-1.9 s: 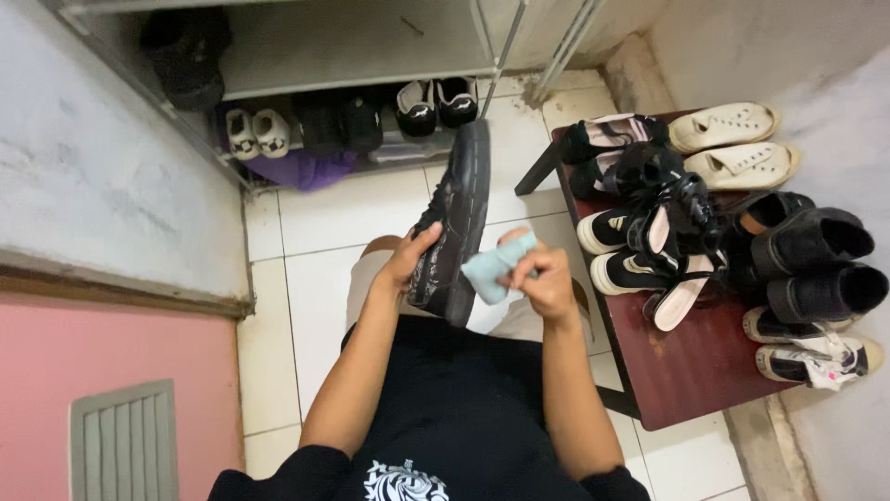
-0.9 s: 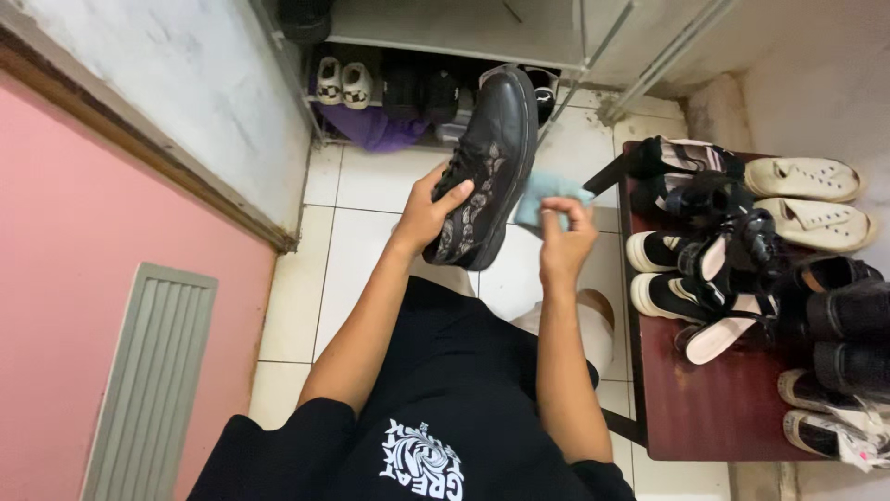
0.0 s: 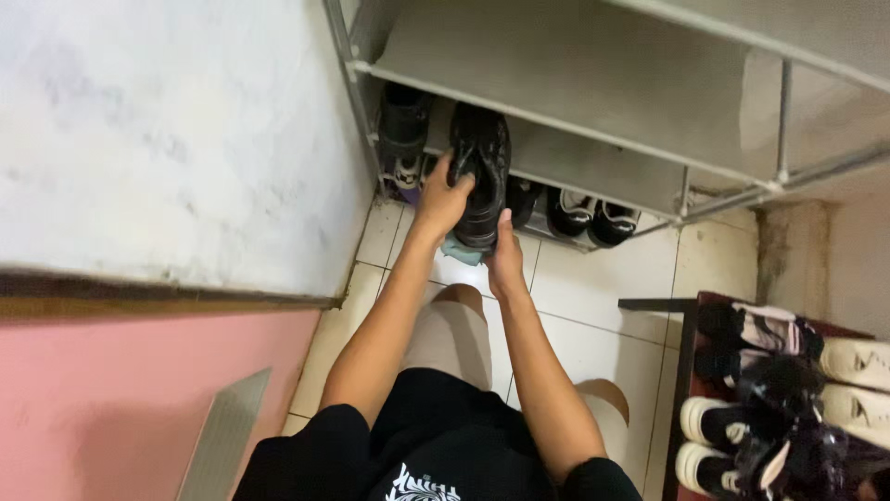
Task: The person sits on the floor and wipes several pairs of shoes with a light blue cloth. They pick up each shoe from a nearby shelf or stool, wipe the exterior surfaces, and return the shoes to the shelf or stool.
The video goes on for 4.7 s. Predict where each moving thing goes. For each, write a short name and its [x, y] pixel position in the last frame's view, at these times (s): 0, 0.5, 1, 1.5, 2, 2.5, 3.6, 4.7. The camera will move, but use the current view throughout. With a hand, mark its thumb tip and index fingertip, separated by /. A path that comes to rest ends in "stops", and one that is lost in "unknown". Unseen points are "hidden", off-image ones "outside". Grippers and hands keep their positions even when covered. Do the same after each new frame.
black lace-up sneaker: [480, 170] [474, 133] [467, 119] [475, 126] [475, 126] hidden hidden hidden
light blue cloth: [466, 250] [473, 212] [475, 191] [494, 188] [626, 338] outside outside outside
left hand: [472, 175]/[456, 150] [485, 179]/[439, 123] [478, 153]/[441, 121] [479, 158]/[448, 136] [621, 319]/[612, 315] outside outside/[889, 488] [761, 497]/[773, 486]
right hand: [508, 215]/[480, 211] [498, 165]/[475, 182] [486, 168]/[477, 168] [497, 184]/[494, 185] [620, 348]/[638, 348] outside outside outside

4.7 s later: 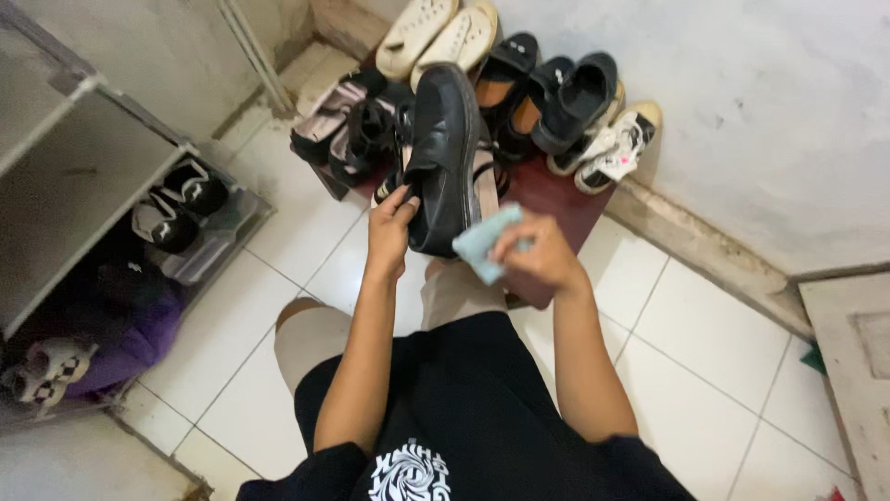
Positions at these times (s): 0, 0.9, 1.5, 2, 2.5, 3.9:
light blue cloth: [487, 242] [556, 193] [505, 159] [455, 109] [475, 117] [480, 196]
black leather loafer: [444, 157] [499, 163] [462, 141] [417, 158] [419, 180] [444, 162]
left hand: [415, 201]/[417, 184] [465, 203]/[472, 171] [437, 170]/[451, 156] [402, 191]/[400, 164] [413, 222]/[394, 165] [439, 188]/[425, 150]
right hand: [496, 250]/[496, 248] [521, 196]/[528, 184] [511, 179]/[519, 167] [459, 134]/[454, 127] [481, 154]/[473, 147] [477, 216]/[473, 179]

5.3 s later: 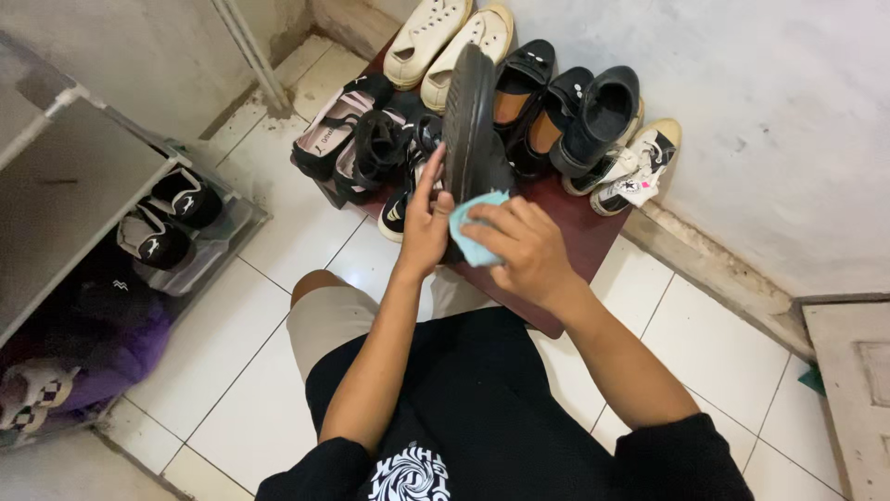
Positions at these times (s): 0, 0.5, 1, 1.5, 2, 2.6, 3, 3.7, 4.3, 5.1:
light blue cloth: [477, 228] [524, 124] [486, 258] [463, 233] [485, 211] [481, 216] [429, 271] [413, 244] [404, 235] [442, 193]
black leather loafer: [473, 146] [483, 152] [414, 145] [405, 148] [385, 167] [363, 168] [390, 163] [392, 191] [398, 188] [418, 193]
left hand: [452, 192]/[441, 144] [465, 187]/[449, 143] [405, 165]/[379, 141] [400, 182]/[372, 158] [364, 201]/[375, 173] [354, 213]/[341, 189] [383, 210]/[368, 173] [364, 226]/[380, 199] [372, 221]/[378, 188] [397, 228]/[393, 174]
right hand: [489, 252]/[466, 227] [517, 151]/[513, 125] [497, 265]/[475, 243] [488, 257]/[455, 234] [483, 210]/[492, 187] [476, 221]/[488, 200] [439, 281]/[427, 252] [427, 252]/[412, 228] [427, 247]/[405, 226] [452, 202]/[443, 173]

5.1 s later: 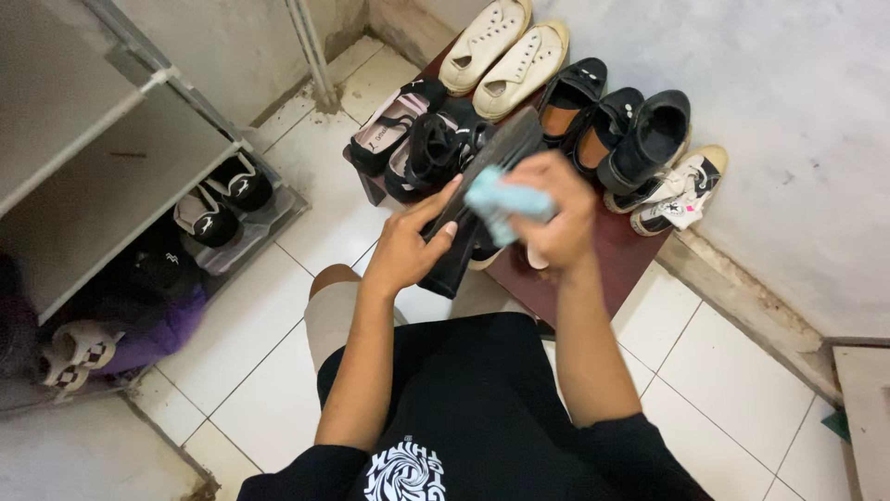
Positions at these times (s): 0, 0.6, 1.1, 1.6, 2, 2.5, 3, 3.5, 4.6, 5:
light blue cloth: [503, 202] [516, 218] [564, 171] [540, 186] [545, 191] [564, 194] [543, 206] [573, 154] [549, 135] [547, 164]
black leather loafer: [477, 199] [485, 187] [477, 177] [478, 179] [466, 182] [459, 181] [455, 184] [480, 212] [477, 220] [463, 212]
left hand: [453, 231]/[456, 178] [456, 204]/[461, 169] [436, 191]/[453, 179] [444, 197]/[455, 176] [434, 201]/[447, 181] [423, 201]/[441, 198] [418, 206]/[438, 195] [436, 216]/[457, 212] [439, 219]/[459, 219] [423, 212]/[447, 211]
right hand: [511, 212]/[508, 183] [501, 238]/[502, 211] [555, 188]/[558, 166] [539, 201]/[537, 187] [538, 202]/[535, 188] [543, 211]/[544, 199] [524, 224]/[526, 213] [557, 169]/[561, 152] [539, 160]/[535, 144] [540, 191]/[539, 172]

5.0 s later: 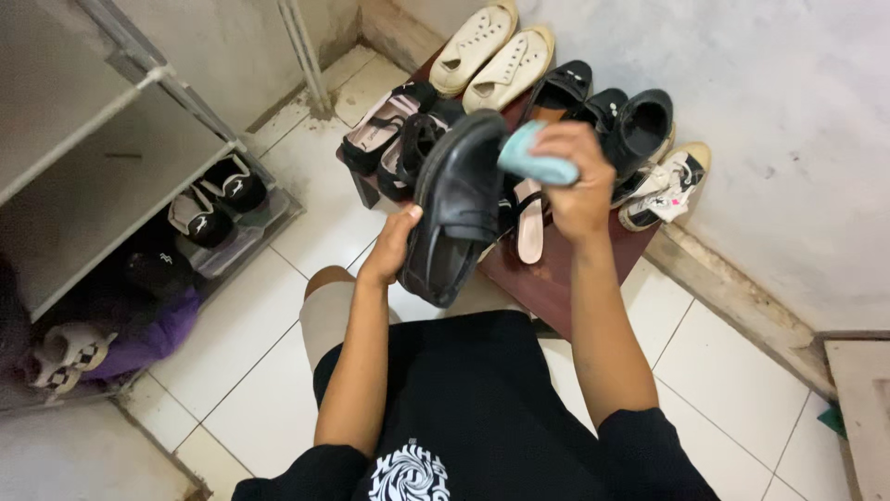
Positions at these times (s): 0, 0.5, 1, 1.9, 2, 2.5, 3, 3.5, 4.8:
light blue cloth: [534, 154] [521, 209] [556, 181] [525, 227] [500, 232] [528, 200] [505, 194] [535, 200] [525, 165]
black leather loafer: [456, 206] [446, 198] [501, 197] [432, 142] [446, 144] [431, 157] [420, 159] [432, 161] [455, 181]
left hand: [417, 206]/[441, 205] [407, 204]/[433, 207] [463, 205]/[486, 207] [438, 178]/[419, 155] [464, 184]/[420, 157] [459, 191]/[422, 158] [450, 193]/[421, 166] [447, 186]/[423, 161] [421, 198]/[439, 189]
right hand: [528, 181]/[526, 161] [512, 224]/[515, 200] [551, 197]/[561, 173] [516, 229]/[534, 205] [496, 235]/[514, 209] [508, 210]/[509, 201] [492, 210]/[489, 198] [523, 204]/[544, 176] [520, 182]/[509, 175]

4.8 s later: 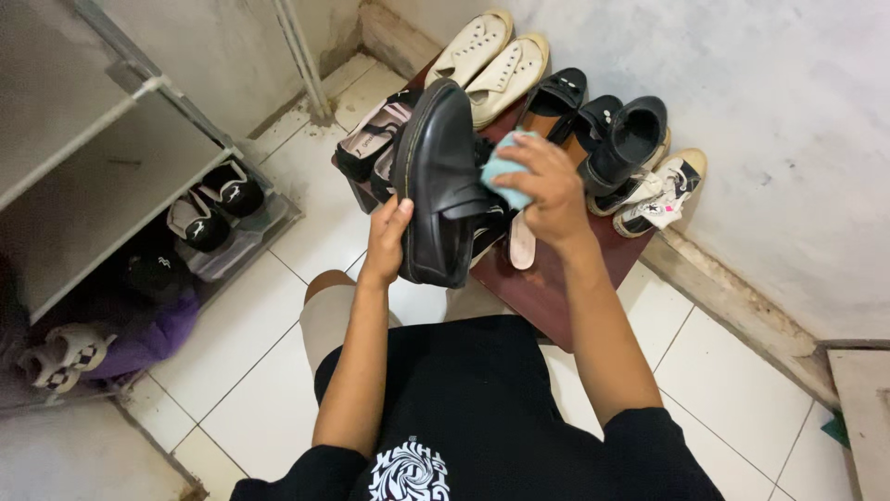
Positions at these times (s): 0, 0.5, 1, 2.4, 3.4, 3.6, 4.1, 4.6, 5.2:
light blue cloth: [508, 168] [497, 198] [496, 196] [506, 182] [498, 168] [468, 207] [346, 322] [264, 359] [138, 333]
black leather loafer: [441, 184] [438, 195] [433, 179] [434, 190] [440, 218] [388, 203] [196, 295] [150, 354] [67, 282]
left hand: [406, 202]/[425, 192] [404, 202]/[429, 199] [401, 194]/[422, 192] [395, 202]/[419, 202] [408, 227]/[421, 216] [349, 227]/[379, 220] [185, 339]/[200, 296] [127, 397]/[150, 358] [68, 305]/[95, 278]
right hand: [503, 185]/[492, 178] [497, 211]/[486, 209] [493, 217]/[481, 212] [494, 200]/[494, 191] [486, 190]/[490, 172] [464, 230]/[464, 205] [359, 327]/[332, 313] [280, 371]/[250, 373] [159, 323]/[118, 338]

